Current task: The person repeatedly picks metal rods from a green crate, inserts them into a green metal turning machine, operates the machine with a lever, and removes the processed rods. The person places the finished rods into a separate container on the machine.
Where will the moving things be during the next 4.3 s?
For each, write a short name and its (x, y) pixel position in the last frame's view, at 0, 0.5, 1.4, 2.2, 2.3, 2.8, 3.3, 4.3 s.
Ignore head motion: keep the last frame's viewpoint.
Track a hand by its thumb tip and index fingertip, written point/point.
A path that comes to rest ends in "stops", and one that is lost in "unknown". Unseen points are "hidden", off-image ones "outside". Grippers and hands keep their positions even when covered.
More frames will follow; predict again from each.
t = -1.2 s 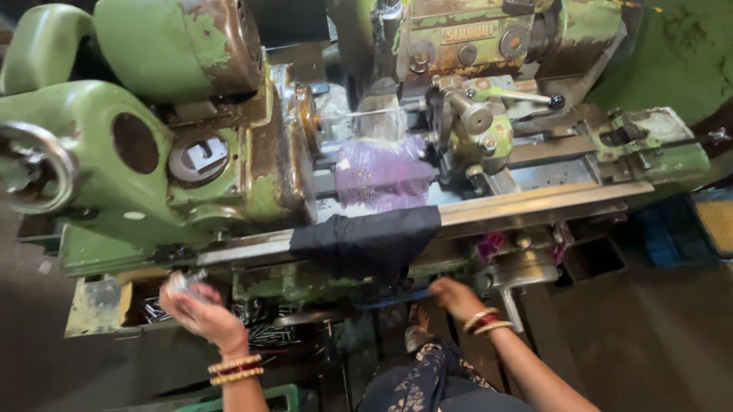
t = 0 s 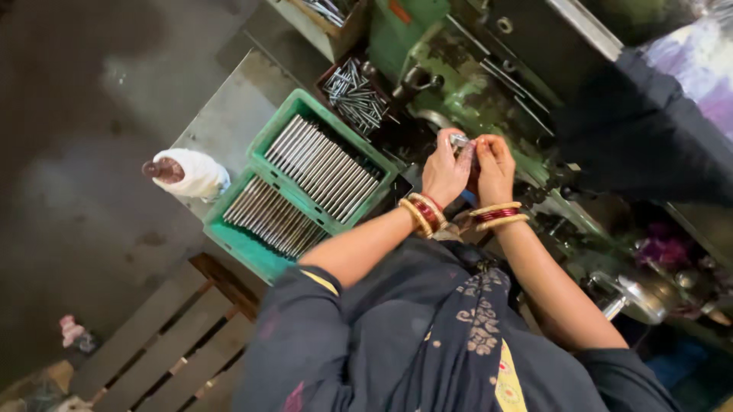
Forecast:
shiny steel rod: (456, 147) (312, 151) hidden hidden hidden hidden hidden hidden
shiny steel rod: hidden hidden hidden (283, 148) (348, 120) (441, 156) (434, 159) (450, 132)
round metal drive clamp: (459, 142) (557, 170) (564, 169) (474, 129) (457, 122) (453, 125) (457, 117) (459, 121)
small metal hex key: (473, 142) (563, 185) (569, 183) (479, 145) (465, 141) (464, 137) (463, 133) (473, 121)
left hand: (472, 145)/(460, 132) (322, 149)/(327, 138) (325, 248)/(325, 248) (295, 143)/(286, 129) (356, 118)/(359, 103) (460, 132)/(463, 111) (455, 123)/(457, 111) (473, 126)/(466, 115)
right hand: (484, 140)/(476, 145) (569, 179)/(563, 186) (577, 180)/(569, 184) (487, 128)/(478, 138) (471, 122)/(463, 133) (463, 131)/(462, 143) (468, 122)/(460, 135) (481, 125)/(473, 128)

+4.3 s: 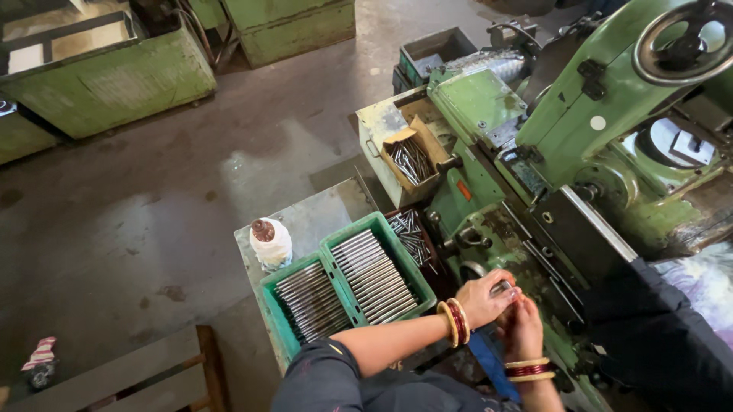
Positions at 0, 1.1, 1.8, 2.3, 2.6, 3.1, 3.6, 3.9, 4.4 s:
shiny steel rod: (495, 293) (442, 268) (406, 264) (412, 279) (430, 287) (573, 320) outside hidden hidden
round metal drive clamp: (504, 286) (467, 278) (407, 264) (414, 278) (431, 286) (574, 320) outside hidden hidden
small metal hex key: (514, 293) (548, 317) (600, 377) (592, 411) (578, 389) (647, 377) hidden hidden hidden
left hand: (516, 294)/(511, 284) (480, 278)/(462, 275) (429, 266)/(404, 271) (435, 283)/(411, 285) (453, 290)/(428, 290) (605, 333)/(576, 318) outside outside outside
right hand: (521, 298)/(513, 299) (558, 319)/(541, 322) (609, 384)/(595, 382) outside (585, 394)/(573, 393) (646, 382)/(638, 380) outside outside outside

